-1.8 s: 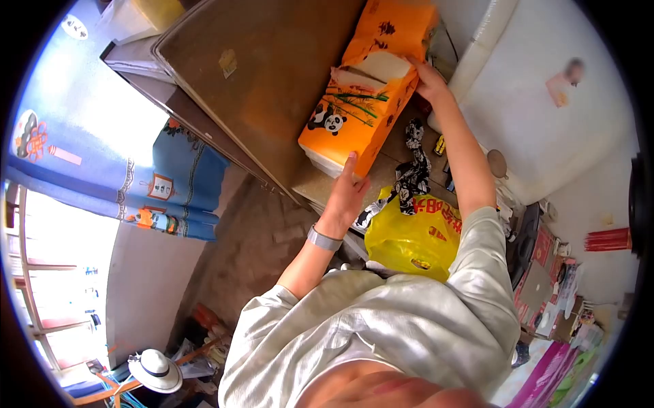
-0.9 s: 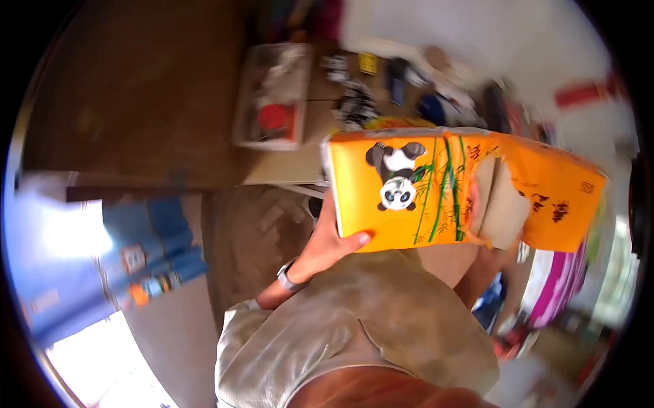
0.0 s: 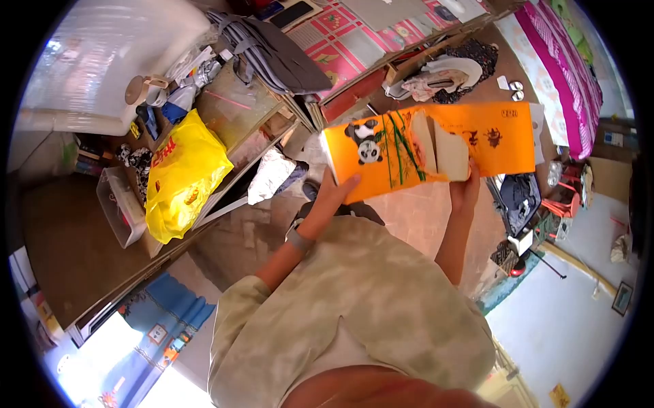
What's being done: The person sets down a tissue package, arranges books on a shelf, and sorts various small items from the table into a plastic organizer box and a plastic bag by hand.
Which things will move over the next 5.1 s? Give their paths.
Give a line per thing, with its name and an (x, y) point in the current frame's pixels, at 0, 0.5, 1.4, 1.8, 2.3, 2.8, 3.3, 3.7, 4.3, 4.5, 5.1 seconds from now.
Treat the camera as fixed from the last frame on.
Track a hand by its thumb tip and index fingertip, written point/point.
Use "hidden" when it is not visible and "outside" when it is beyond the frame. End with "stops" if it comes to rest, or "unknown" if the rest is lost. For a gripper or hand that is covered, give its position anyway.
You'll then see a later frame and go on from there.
orange panda tissue package: (429, 146) (410, 53) (390, 48) stops
clear plastic organizer box: (122, 207) (122, 207) (122, 207) (122, 207) (122, 207) (122, 207) (116, 212) (123, 227) (126, 217) stops
clear plastic bag with green box: hidden hidden hidden hidden hidden hidden hidden hidden (62, 153) (64, 152) (62, 177)
left hand: (357, 174)/(350, 163) (351, 54)/(343, 61) (347, 90)/(343, 89) (269, 208)/(283, 210) (213, 295)/(218, 291) (134, 257)/(138, 253) (129, 237)/(133, 239) (138, 254)/(142, 256) (64, 194)/(67, 189) (69, 167)/(73, 168) (60, 205)/(66, 200)
right hand: (472, 160)/(470, 148) (441, 73)/(439, 65) (429, 79)/(415, 81) (327, 135)/(341, 144) (155, 265)/(157, 263) (107, 173)/(109, 171) (108, 161)/(110, 159) (112, 180)/(113, 177) (76, 155)/(75, 139) (63, 147)/(68, 127) (61, 160)/(61, 139)

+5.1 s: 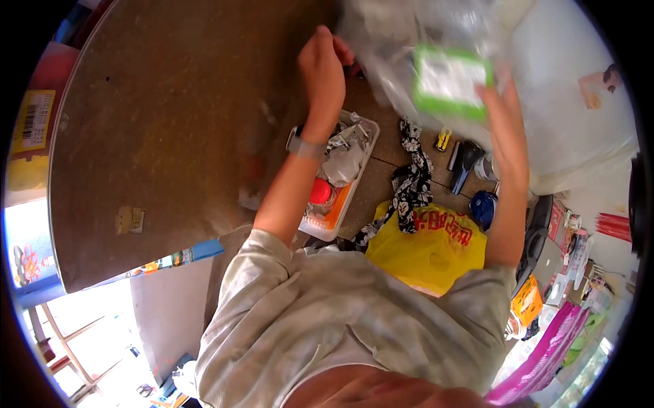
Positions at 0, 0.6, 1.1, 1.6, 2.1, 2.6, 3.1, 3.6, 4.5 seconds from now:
clear plastic bag with green box: (439, 73) (424, 163) stops
stack of books: (387, 48) (387, 48) (387, 36) (376, 36) (357, 34) (351, 37) (350, 38) (349, 38) (351, 49)
maroon book: (424, 70) (424, 70) (424, 70) (424, 70) (424, 70) (419, 55) (416, 62) (396, 66) (364, 42)
thin beige book: hidden (443, 42) (443, 42) (443, 42) (443, 42) (443, 42) (443, 42) (443, 42) (415, 58)
left hand: (331, 32)/(343, 44) (343, 79)/(339, 70) (362, 68)/(343, 36) (357, 65)/(344, 48) (381, 53)/(373, 53) (383, 53)/(385, 43) (381, 53)/(383, 45) (384, 51)/(392, 37) (380, 66)/(386, 56)
right hand: (478, 81)/(487, 58) (421, 96)/(433, 72) (393, 65)/(401, 54) (377, 70)/(388, 47) (364, 65)/(386, 42) (407, 55)/(412, 35) (431, 43)/(433, 37) (396, 33)/(404, 36) (435, 35)/(441, 30)

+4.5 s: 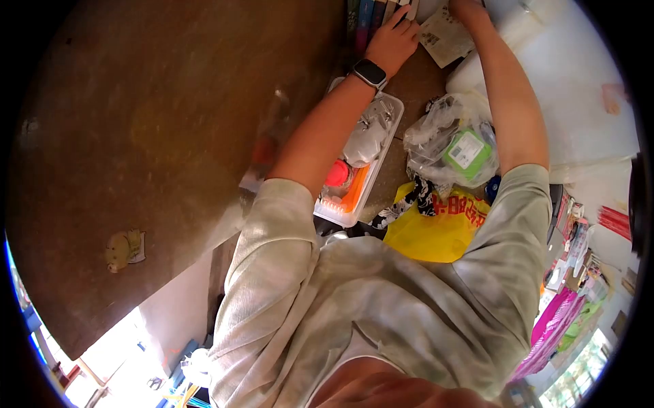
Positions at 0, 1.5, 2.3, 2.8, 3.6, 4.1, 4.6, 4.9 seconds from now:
clear plastic bag with green box: (453, 145) (453, 145) (443, 131) (418, 106) (417, 73) (415, 71) (422, 74) (441, 74)
stack of books: (370, 20) (373, 20) (375, 6) (371, 7) outside outside (402, 17) (402, 17)
maroon book: (391, 14) hidden hidden (405, 11) hidden hidden (431, 22) (431, 22)
thin beige book: (446, 37) hidden (425, 53) (419, 15) hidden hidden (433, 22) (433, 22)
left hand: (403, 40)/(410, 31) (412, 49)/(427, 35) (409, 45)/(421, 34) (408, 46)/(419, 37) (402, 40)/(412, 34) (431, 31)/(440, 23) (389, 86)/(385, 77) (439, 53)/(445, 43)
right hand: (458, 14)/(464, 9) (493, 57)/(487, 62) (454, 141)/(475, 145) (423, 121)/(453, 92) (430, 72)/(433, 45) (427, 67)/(433, 37) (436, 76)/(434, 52) (436, 108)/(428, 91)

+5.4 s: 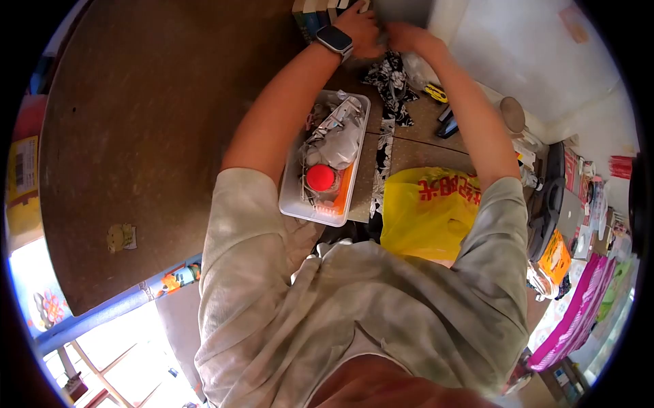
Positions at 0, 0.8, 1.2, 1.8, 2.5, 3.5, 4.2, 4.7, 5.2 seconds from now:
clear plastic bag with green box: (409, 63) (394, 55) (391, 63) (443, 73) (407, 27) (398, 36) (397, 1) (397, 7) (381, 13)
thin beige book: hidden hidden hidden outside (368, 42) hidden (392, 45) (368, 42) (370, 43)
left hand: (370, 55)/(372, 32) (367, 32)/(380, 22) (363, 31)/(370, 28) (385, 42)/(374, 30) outside/(409, 0) (405, 8)/outside (373, 23)/(373, 8) (373, 14)/outside (365, 3)/outside
right hand: (391, 39)/(387, 30) (388, 25)/(388, 21) (376, 53)/(377, 31) (450, 75)/(448, 63) (409, 32)/(378, 28) (387, 23)/outside outside outside (400, 13)/outside

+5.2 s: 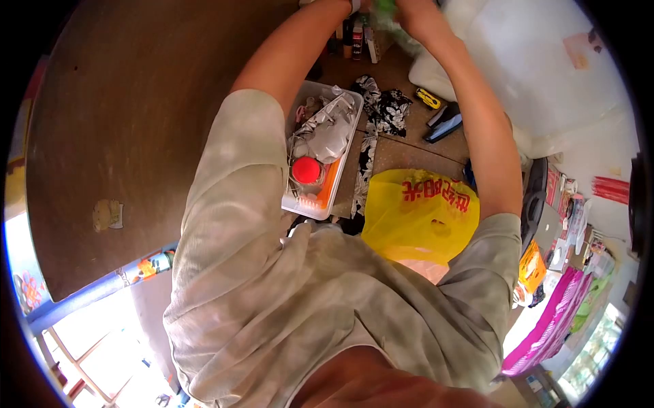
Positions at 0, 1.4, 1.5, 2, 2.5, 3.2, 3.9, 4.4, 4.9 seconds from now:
clear plastic bag with green box: (388, 16) (386, 51) (386, 51) (386, 51) (386, 51) (397, 70) (385, 61) (381, 53) (384, 52)
maroon book: (358, 39) (361, 18) (360, 20) (347, 36) (344, 17) (388, 0) (377, 10) (370, 22) (371, 19)
thin beige book: (372, 43) (372, 1) (371, 5) (373, 10) (367, 18) (359, 29) stops
left hand: (371, 4)/outside (365, 38)/(348, 34) (364, 38)/(348, 34) (347, 56)/(331, 49) (336, 32)/(312, 22) (383, 21)/(369, 14) (378, 22)/(379, 9) (358, 36)/(371, 23) (362, 33)/(367, 20)
right hand: (406, 19)/(402, 1) (380, 29)/(364, 6) (380, 24)/(364, 4) (381, 18)/(370, 3) (372, 17)/outside (369, 37)/(367, 24) (373, 47)/(378, 29) (378, 53)/(377, 23) (385, 57)/(384, 26)

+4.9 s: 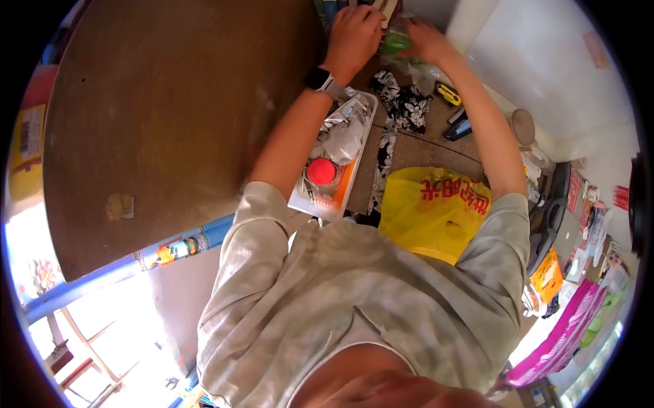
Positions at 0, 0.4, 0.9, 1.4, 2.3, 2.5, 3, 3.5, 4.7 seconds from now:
clear plastic organizer box: (334, 153) (334, 153) (324, 151) (328, 151) (329, 111) stops
small dark bottle: (326, 61) (326, 61) (330, 61) (406, 92) (432, 141) (436, 140) (432, 140) stops
small round red container: (321, 171) (321, 171) (321, 171) (321, 171) (321, 171) (321, 171) (321, 171) (319, 132) (396, 150)
left hand: (376, 27)/(381, 13) (301, 160)/(304, 153) (299, 199)/(307, 201) (300, 201)/(309, 202) (306, 159)/(311, 162) (303, 159)/(311, 162) (392, 225)/(391, 210) (328, 188)/(325, 181) (313, 134)/(312, 124)
right hand: (404, 52)/(401, 20) (387, 41)/(386, 23) (327, 63)/(327, 45) (405, 102)/(406, 79) (435, 148)/(437, 127) (445, 151)/(450, 129) (465, 222)/(477, 205) (332, 143)/(325, 127) (392, 161)/(395, 138)

